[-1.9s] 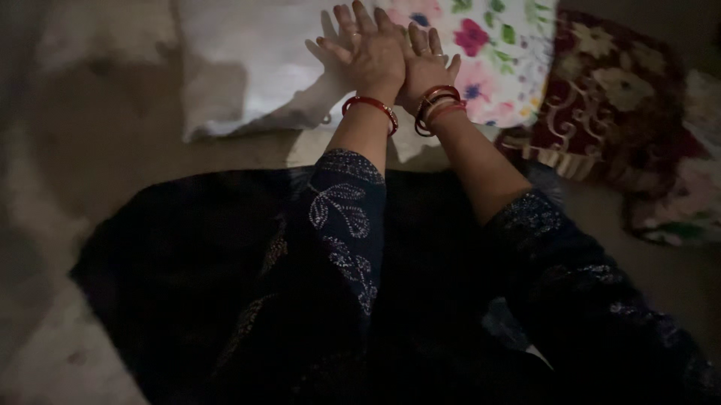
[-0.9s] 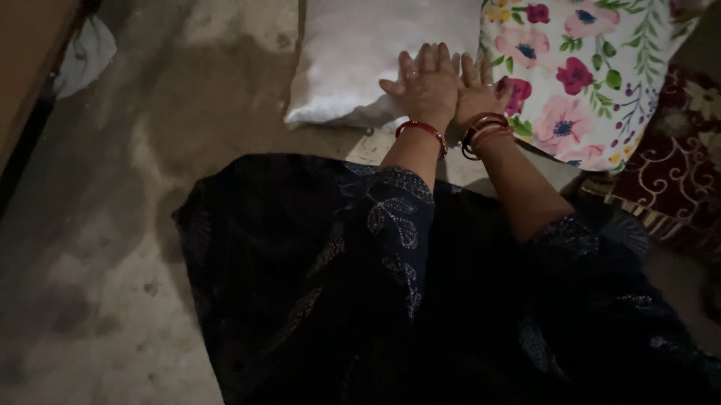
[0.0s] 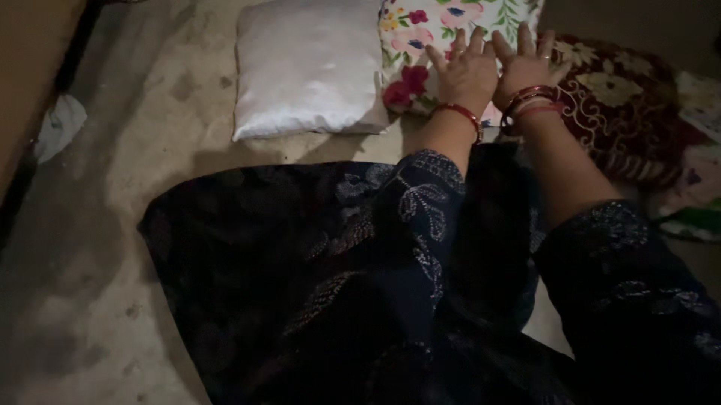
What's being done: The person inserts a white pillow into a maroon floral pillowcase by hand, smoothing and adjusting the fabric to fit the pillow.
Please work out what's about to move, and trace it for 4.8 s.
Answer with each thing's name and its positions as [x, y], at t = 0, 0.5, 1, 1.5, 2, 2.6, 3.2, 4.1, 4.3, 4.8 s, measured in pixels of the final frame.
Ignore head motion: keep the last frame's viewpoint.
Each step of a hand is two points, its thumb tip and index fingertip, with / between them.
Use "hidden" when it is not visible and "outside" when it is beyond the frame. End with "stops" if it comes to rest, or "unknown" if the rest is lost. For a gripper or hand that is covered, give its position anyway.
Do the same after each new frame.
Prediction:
left hand: [483, 61]/[488, 39] [546, 65]/[552, 39] [652, 107]/[658, 88] outside outside outside outside outside outside outside
right hand: [497, 80]/[496, 32] [553, 86]/[561, 37] [640, 130]/[663, 85] outside outside outside outside outside outside outside

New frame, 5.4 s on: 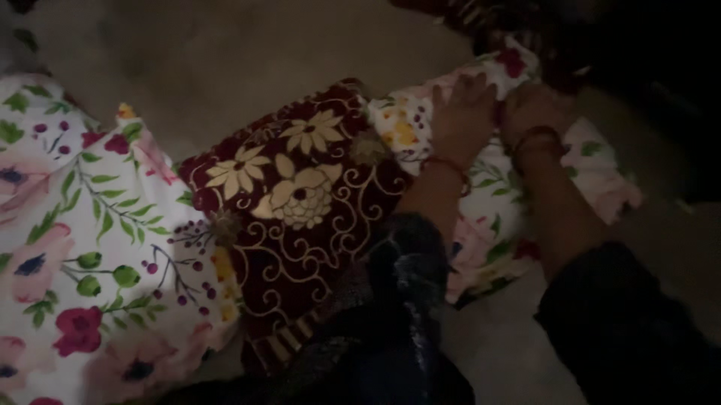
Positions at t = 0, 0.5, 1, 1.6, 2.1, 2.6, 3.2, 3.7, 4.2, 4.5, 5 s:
maroon floral pillowcase: [501, 23] [501, 23] [542, 51] [551, 70] [418, 131] [332, 179] [142, 251] [13, 292] outside outside outside
left hand: [487, 119]/[493, 85] [525, 129]/[541, 82] [515, 150]/[528, 102] [531, 144]/[529, 100] [417, 155]/[418, 141] [281, 176]/[284, 179] [32, 266]/[37, 262] outside outside outside outside
right hand: [513, 101]/[524, 105] [548, 66]/[578, 41] [532, 74]/[542, 85] [549, 83]/[559, 92] [428, 144]/[428, 133] [286, 187]/[305, 146] [68, 304]/[72, 226] outside outside outside outside

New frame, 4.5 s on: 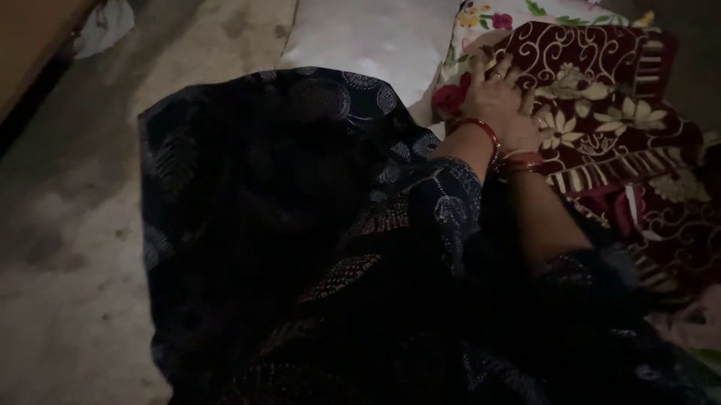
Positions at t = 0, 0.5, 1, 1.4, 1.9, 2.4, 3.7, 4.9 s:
maroon floral pillowcase: [586, 104] [562, 96] [540, 97] [545, 88] [543, 107] [543, 103] [510, 123] [499, 98]
left hand: [504, 111]/[511, 93] [477, 49]/[479, 56] [459, 68]/[458, 62] [460, 45]/[460, 46] [464, 71]/[449, 69] [460, 57]/[467, 51] [436, 118]/[461, 75] [421, 56]/[422, 29]
right hand: [477, 117]/[512, 84] [483, 102]/[504, 77] [462, 101]/[473, 90] [475, 104]/[509, 73] [461, 95]/[486, 84] [456, 136]/[465, 109] [457, 118]/[467, 86] [475, 57]/[504, 28]

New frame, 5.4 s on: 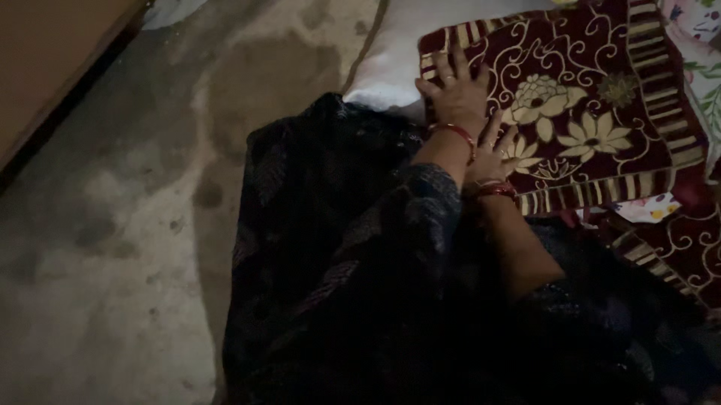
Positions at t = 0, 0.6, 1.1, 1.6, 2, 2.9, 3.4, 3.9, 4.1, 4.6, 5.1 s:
maroon floral pillowcase: [558, 113] [561, 103] [564, 115] [568, 130] [553, 123] [542, 122] [537, 120] [533, 130] [519, 96] [517, 99] [512, 90]
left hand: [469, 121]/[487, 66] [491, 79]/[447, 48] [468, 60]/[461, 35] [468, 73]/[469, 60] [477, 55]/[478, 48] [483, 53]/[495, 22] [468, 79]/[474, 44] [448, 78]/[463, 50] [442, 25]/[444, 5] [464, 81]/[461, 46] [471, 94]/[476, 61]
right hand: [445, 161]/[469, 123] [479, 166]/[485, 170] [462, 140]/[476, 117] [494, 109]/[492, 94] [492, 58]/[480, 38] [503, 15]/outside [519, 47]/[547, 19] [585, 17]/[618, 6] outside [465, 93]/[475, 63] [448, 127]/[480, 83]

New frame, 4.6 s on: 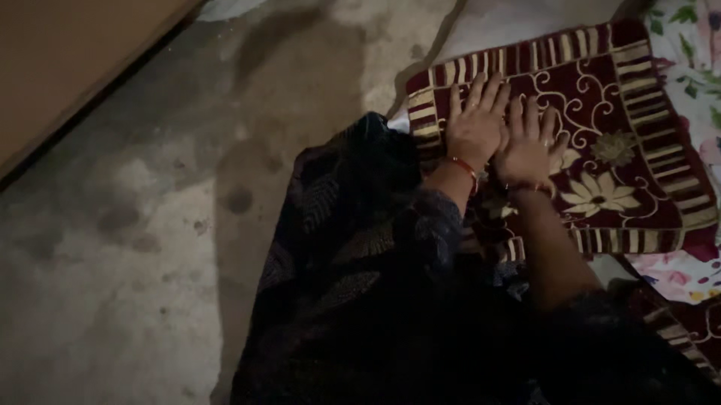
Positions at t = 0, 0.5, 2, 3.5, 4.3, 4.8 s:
maroon floral pillowcase: [558, 146] [552, 135] [511, 131] [520, 127] [529, 109] [518, 126]
left hand: [501, 121]/[502, 84] [507, 134]/[515, 100] [523, 144]/[533, 112] [463, 125]/[482, 91] [463, 132]/[486, 87] [513, 76]/[535, 44]
right hand: [500, 133]/[514, 103] [478, 165]/[517, 123] [522, 166]/[544, 116] [463, 126]/[494, 89] [437, 152]/[458, 122] [505, 101]/[535, 66]

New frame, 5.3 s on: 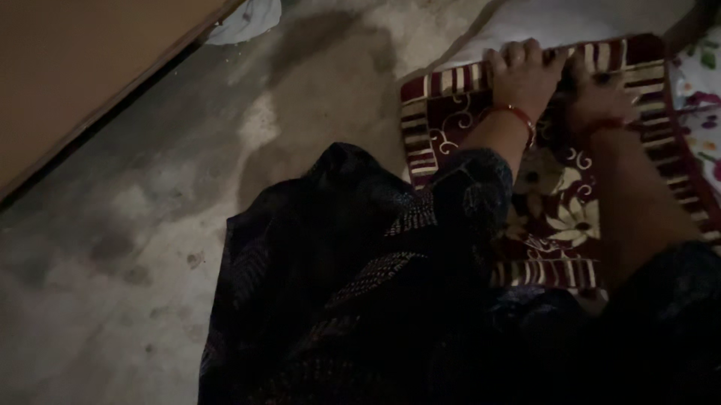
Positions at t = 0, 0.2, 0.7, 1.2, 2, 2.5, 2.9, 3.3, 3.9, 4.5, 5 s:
maroon floral pillowcase: [546, 163] [553, 177] [556, 134] [549, 119] [511, 133] [503, 141] [514, 139] [502, 137] [504, 135] [525, 133] [535, 130]
left hand: [539, 85]/[558, 52] [551, 87]/[560, 57] [513, 63]/[510, 64] [499, 161]/[516, 84] [548, 199]/[565, 150] [585, 189]/[593, 131] [594, 169]/[587, 139] [570, 151]/[537, 116] [564, 124]/[549, 108] [625, 208]/[592, 137] [554, 190]/[599, 138]
right hand: [562, 98]/[584, 54] [604, 75]/[625, 34] [611, 35]/[640, 9] [565, 124]/[608, 102] [582, 198]/[589, 176] [594, 171]/[606, 133] [615, 167]/[636, 146] [588, 160]/[593, 133] [571, 192]/[568, 170] [577, 170]/[585, 156] [556, 183]/[570, 161]

